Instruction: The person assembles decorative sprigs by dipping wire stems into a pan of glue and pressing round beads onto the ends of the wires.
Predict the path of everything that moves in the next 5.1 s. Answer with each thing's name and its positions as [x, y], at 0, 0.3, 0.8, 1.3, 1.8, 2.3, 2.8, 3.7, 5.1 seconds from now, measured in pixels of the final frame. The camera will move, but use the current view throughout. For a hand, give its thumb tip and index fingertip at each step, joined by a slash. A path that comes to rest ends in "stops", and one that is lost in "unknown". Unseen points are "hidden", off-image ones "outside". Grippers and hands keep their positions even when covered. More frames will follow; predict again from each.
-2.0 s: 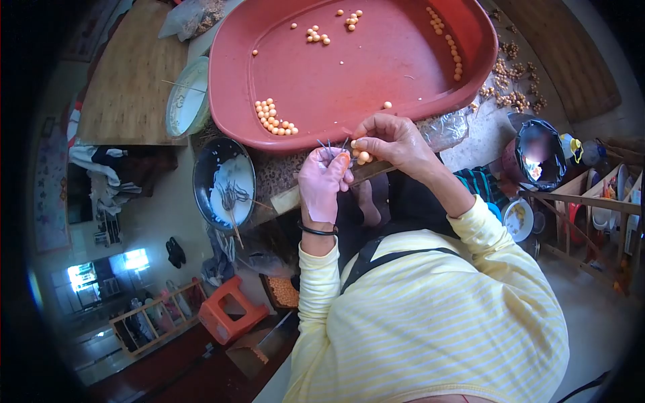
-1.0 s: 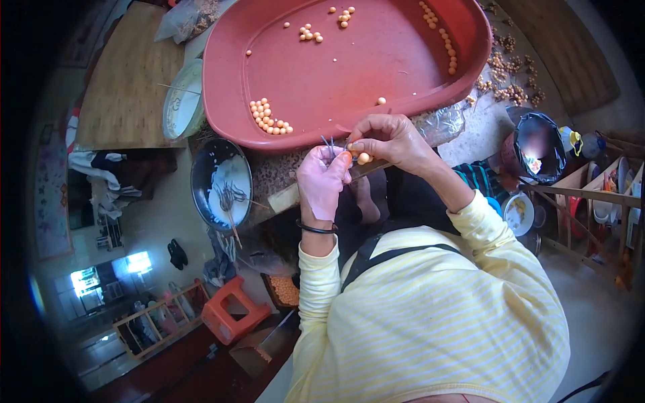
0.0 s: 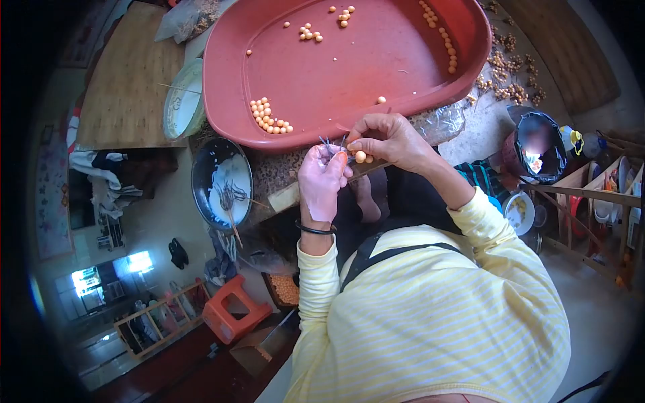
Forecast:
right hand: [354, 147]/[353, 146] [352, 143]/[350, 144] [354, 149]/[353, 151] [348, 144]/[350, 146] [355, 142]/[354, 145] [353, 143]/[352, 147] [352, 146]/[352, 148] [351, 144]/[352, 147] [363, 132]/[355, 130]

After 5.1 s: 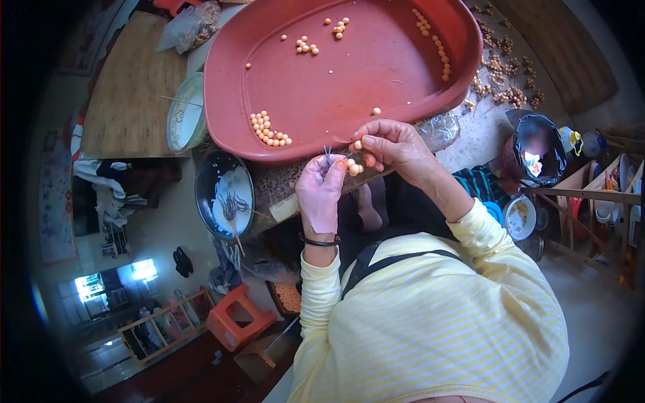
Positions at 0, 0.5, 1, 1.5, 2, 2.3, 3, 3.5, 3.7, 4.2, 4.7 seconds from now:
wire sprig with orange beads: [339, 166] [339, 163] [340, 167] [341, 167] [340, 166] [342, 168] [340, 164] [342, 165] [342, 164] [396, 164] [393, 135]
left hand: [340, 165]/[340, 160] [341, 158]/[340, 155] [343, 161]/[342, 158] [344, 162]/[343, 160] [344, 158]/[346, 157] [345, 160]/[346, 158] [343, 160]/[343, 155] [343, 161]/[342, 156] [345, 161]/[344, 157] [397, 160]/[395, 157] [391, 132]/[391, 132]
right hand: [365, 141]/[358, 139] [362, 142]/[357, 140] [362, 147]/[358, 145] [360, 150]/[356, 147] [357, 149]/[355, 147] [355, 154]/[353, 153] [358, 149]/[355, 148] [355, 154]/[354, 155] [356, 152]/[354, 154] [409, 154]/[407, 153] [402, 128]/[399, 126]

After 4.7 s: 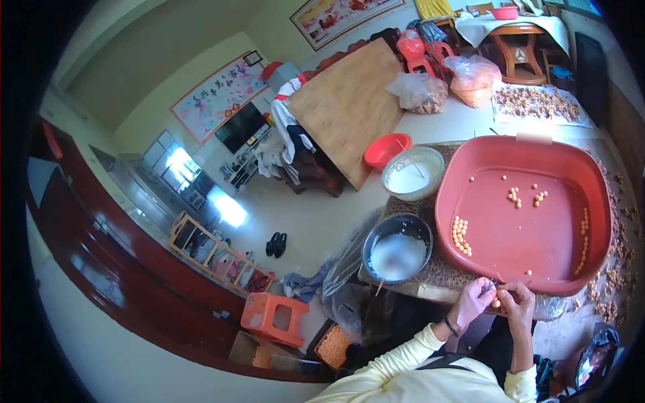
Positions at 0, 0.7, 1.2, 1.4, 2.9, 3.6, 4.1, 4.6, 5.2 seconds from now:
wire sprig with orange beads: [491, 295] [484, 288] [482, 287] [481, 287] [407, 250] [423, 274] [439, 287] stops
round orange bead: [529, 272] [529, 272] [529, 272] [529, 272] [529, 272] [529, 272] [529, 272] [514, 272] [496, 272]
left hand: [491, 293]/[491, 292] [485, 287]/[485, 286] [482, 285]/[481, 284] [480, 286]/[481, 285] [407, 243]/[409, 244] [425, 267]/[427, 267] [442, 281]/[442, 281] unknown
right hand: [502, 294]/[501, 291] [493, 285]/[494, 286] [491, 285]/[492, 284] [491, 285]/[492, 283] [565, 337]/[567, 331] [572, 344]/[563, 347] [506, 272]/[510, 270] [496, 264]/[500, 264] [486, 277]/[481, 268]

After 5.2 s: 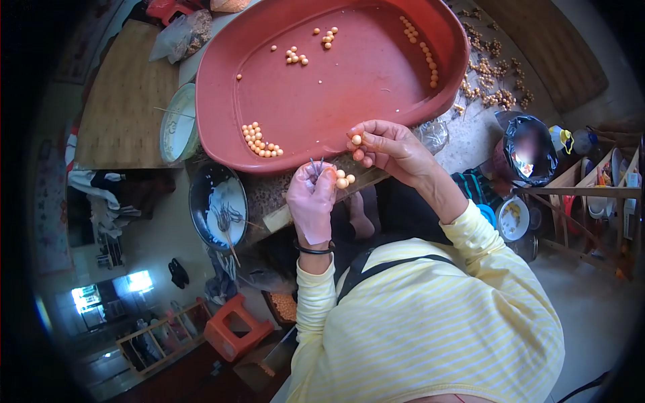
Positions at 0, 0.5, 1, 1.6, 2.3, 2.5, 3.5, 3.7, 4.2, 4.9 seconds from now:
wire sprig with orange beads: [331, 176] [338, 168] [339, 166] [340, 169] stops
round orange bead: [356, 139] [359, 140] [355, 142] [350, 150] [346, 154] [344, 155] [344, 162] [344, 161] hidden hidden
left hand: [327, 169]/[326, 167] [337, 163]/[333, 158] [340, 160]/[336, 156] [341, 164]/[336, 160] [338, 165]/[334, 162] [337, 166]/[335, 162] [337, 166]/[338, 163] [338, 166]/[337, 161] [339, 164]/[337, 159] [330, 163]/[332, 161]
right hand: [364, 138]/[353, 133] [368, 136]/[353, 133] [365, 141]/[350, 136] [358, 149]/[348, 145] [352, 153]/[345, 149] [350, 154]/[344, 149] [349, 161]/[344, 160] [348, 161]/[343, 159] [351, 160]/[347, 157] [351, 162]/[349, 162]

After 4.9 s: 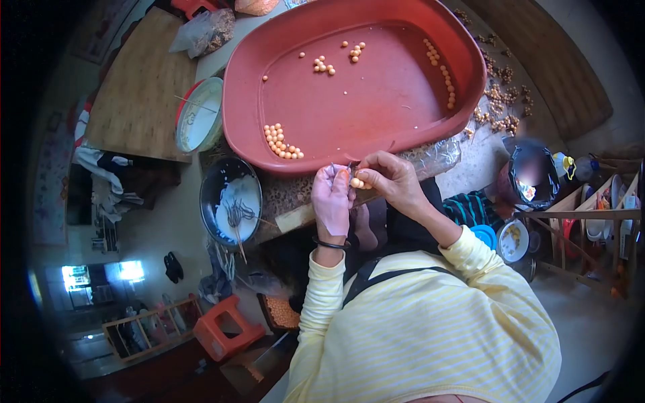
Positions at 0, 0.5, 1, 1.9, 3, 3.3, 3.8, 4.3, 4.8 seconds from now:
handful of orange beads: [356, 52] [356, 52] [358, 51] [391, 86] [389, 94] stops
right hand: [363, 173]/[361, 172] [372, 110]/[371, 112] [359, 58]/[368, 58] [398, 87]/[404, 83] [396, 87]/[400, 89] [388, 113]/[398, 112] [394, 102]/[389, 117] [383, 137]/[368, 135] [380, 151]/[370, 147]

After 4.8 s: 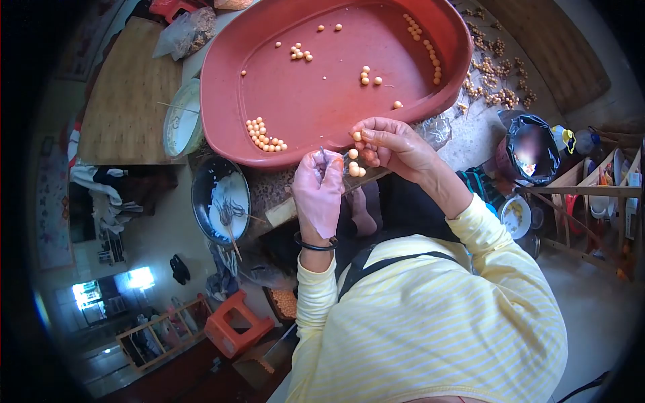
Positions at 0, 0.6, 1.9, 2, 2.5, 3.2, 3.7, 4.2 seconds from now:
round orange bead: [357, 136] [354, 140] [354, 144] [353, 144] [349, 149] [346, 157] stops
right hand: [365, 135]/[355, 133] [361, 139]/[355, 134] [361, 145]/[355, 141] [360, 146]/[354, 141] [355, 153]/[350, 147] [352, 157]/[348, 154] [351, 162]/[347, 161] [350, 157]/[347, 154]

